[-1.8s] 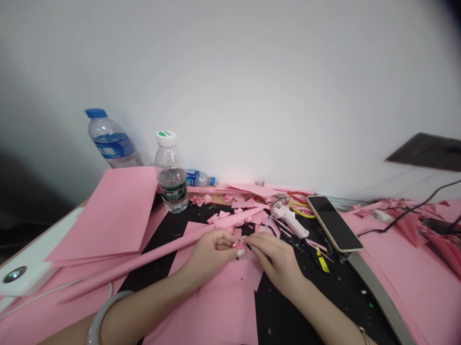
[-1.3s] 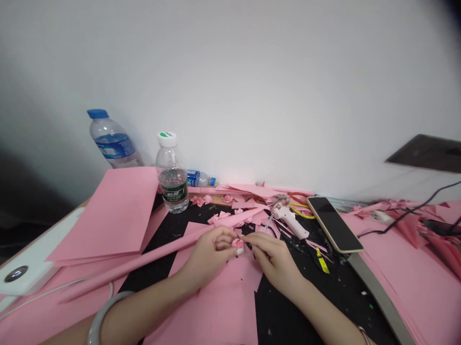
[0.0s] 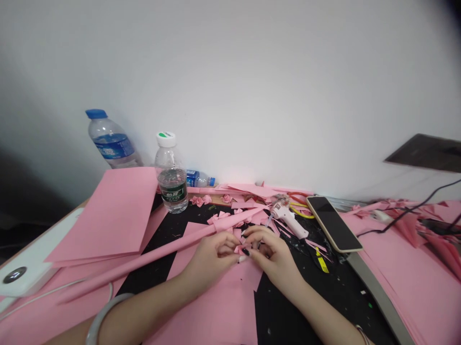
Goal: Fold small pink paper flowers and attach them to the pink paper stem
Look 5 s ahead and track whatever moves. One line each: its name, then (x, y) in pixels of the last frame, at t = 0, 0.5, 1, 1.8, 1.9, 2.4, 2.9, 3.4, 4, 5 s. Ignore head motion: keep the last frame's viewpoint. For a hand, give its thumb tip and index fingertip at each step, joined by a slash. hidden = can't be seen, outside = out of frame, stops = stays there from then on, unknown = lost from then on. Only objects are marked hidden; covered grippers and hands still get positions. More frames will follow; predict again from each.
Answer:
left hand: (244, 257)/(241, 249) (243, 260)/(245, 261) (242, 261)/(246, 262) (243, 253)/(240, 245) (243, 253)/(240, 247) (240, 255)/(243, 257) (241, 256)/(242, 256) (241, 247)/(237, 239) (244, 257)/(239, 253) (247, 258)/(240, 257)
right hand: (248, 248)/(244, 247) (246, 248)/(251, 254) (244, 247)/(251, 256) (255, 244)/(242, 243) (255, 246)/(240, 244) (250, 247)/(240, 249) (251, 247)/(241, 251) (260, 236)/(250, 237) (250, 245)/(251, 254) (246, 243)/(252, 250)

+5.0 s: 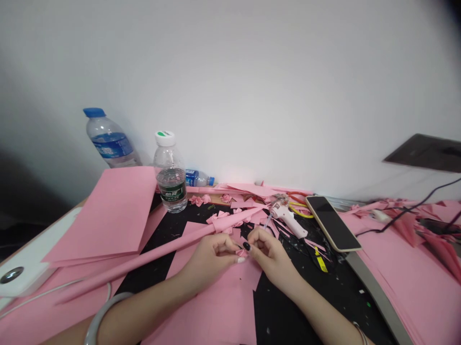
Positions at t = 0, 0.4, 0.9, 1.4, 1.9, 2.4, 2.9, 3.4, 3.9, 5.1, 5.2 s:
small pink paper flower: (243, 253) (243, 250) (239, 247) (240, 251) (240, 247) (239, 249) (239, 247) (240, 243) (240, 249) (243, 255) (243, 256)
left hand: (246, 258)/(239, 257) (245, 256)/(240, 253) (240, 251)/(238, 251) (241, 257)/(241, 256) (237, 243)/(240, 250) (233, 248)/(239, 258) (233, 242)/(239, 254) (240, 252)/(244, 243) (237, 254)/(244, 252) (244, 260)/(242, 262) (244, 259)/(242, 264)
right hand: (246, 242)/(251, 250) (252, 241)/(250, 244) (251, 244)/(238, 242) (249, 247)/(242, 252) (251, 243)/(242, 244) (249, 245)/(242, 249) (251, 243)/(244, 247) (252, 244)/(244, 246) (245, 251)/(242, 250) (246, 244)/(253, 253) (245, 243)/(253, 253)

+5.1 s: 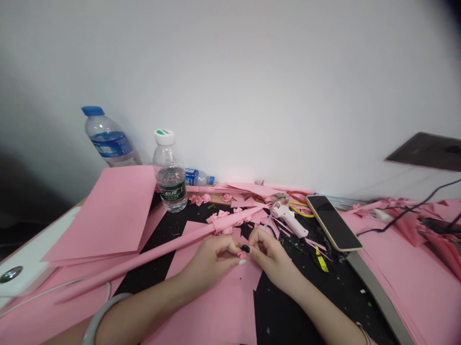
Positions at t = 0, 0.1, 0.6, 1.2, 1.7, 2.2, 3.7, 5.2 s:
small pink paper flower: (243, 255) (243, 256) (240, 246) (240, 253) (241, 256) (237, 239) (243, 242) (210, 203)
left hand: (244, 259)/(242, 262) (244, 259)/(242, 264) (246, 252)/(235, 250) (241, 257)/(239, 262) (241, 259)/(240, 266) (244, 243)/(233, 238) (246, 240)/(249, 243) (212, 199)/(215, 201)
right hand: (246, 244)/(253, 253) (245, 243)/(253, 253) (253, 244)/(243, 243) (248, 251)/(239, 250) (247, 252)/(244, 260) (252, 242)/(244, 239) (252, 250)/(242, 246) (264, 239)/(256, 229)

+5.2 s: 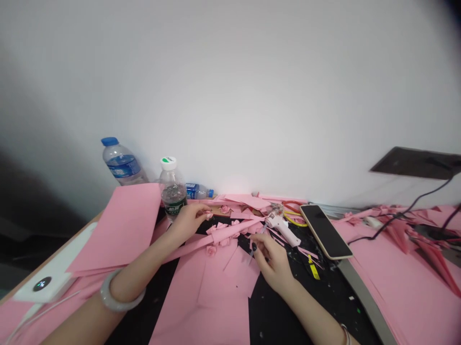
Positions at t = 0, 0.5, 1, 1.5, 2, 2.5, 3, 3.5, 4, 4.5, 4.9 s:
small pink paper square: (241, 271) (241, 271) (247, 264) (236, 251) (234, 247) (240, 239) (227, 259) (236, 252) (234, 253) (236, 250) (231, 247)
left hand: (210, 212)/(214, 213) (230, 256)/(238, 253) (230, 266)/(232, 273) (217, 254)/(222, 253) (232, 251)/(236, 238) (225, 241)/(231, 239) (229, 258)/(226, 224) (235, 261)/(240, 252) (232, 258)/(236, 258) (231, 255)/(238, 252) (229, 249)/(237, 242)
right hand: (258, 248)/(250, 240) (256, 246)/(250, 246) (260, 241)/(253, 245) (256, 243)/(249, 242) (247, 248)/(241, 245) (251, 245)/(246, 246) (244, 256)/(237, 237) (248, 249)/(240, 243) (249, 252)/(233, 243) (251, 250)/(238, 236) (248, 257)/(228, 249)

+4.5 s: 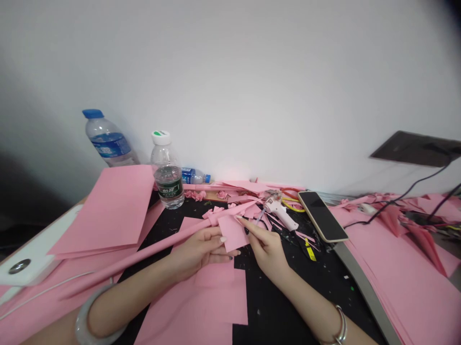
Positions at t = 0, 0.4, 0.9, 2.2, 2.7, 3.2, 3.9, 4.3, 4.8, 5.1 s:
small pink paper square: (233, 233) (228, 230) (227, 232) (225, 232) (234, 253) (239, 246) (238, 245) (238, 243) stops
left hand: (229, 237)/(236, 234) (227, 231)/(235, 225) (223, 226)/(231, 224) (229, 234)/(236, 229) (228, 251)/(237, 228) (231, 244)/(234, 251) (234, 253)/(234, 257) (230, 250)/(229, 262) (231, 248)/(225, 255) (231, 249)/(229, 253)
right hand: (250, 232)/(236, 218) (246, 239)/(226, 230) (247, 241)/(225, 234) (247, 247)/(224, 236) (237, 251)/(247, 255) (239, 238)/(245, 245) (239, 240)/(246, 248) (237, 244)/(239, 249) (235, 240)/(241, 249) (237, 237)/(246, 249)

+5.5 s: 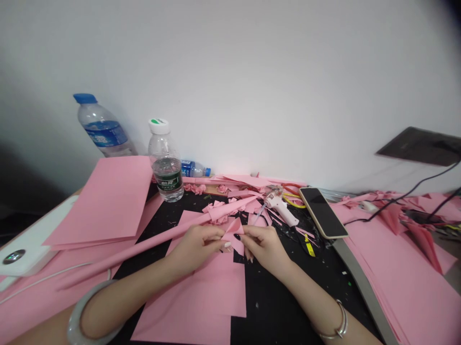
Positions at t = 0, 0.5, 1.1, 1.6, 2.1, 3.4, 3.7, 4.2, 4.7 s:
small pink paper square: (234, 236) (233, 236) (233, 238) (237, 234) (236, 237) (230, 232) (229, 228) (236, 250) (236, 262)
left hand: (231, 244)/(228, 251) (231, 244)/(221, 253) (232, 246)/(223, 257) (232, 243)/(231, 246) (230, 242)/(231, 251) (231, 233)/(219, 241) (229, 229)/(218, 238) (232, 251)/(221, 257) (233, 260)/(216, 262)
right hand: (238, 234)/(239, 247) (238, 235)/(232, 243) (236, 241)/(235, 246) (236, 231)/(248, 241) (234, 234)/(246, 243) (236, 233)/(248, 252) (237, 233)/(251, 251) (232, 237)/(244, 247) (235, 234)/(244, 241)

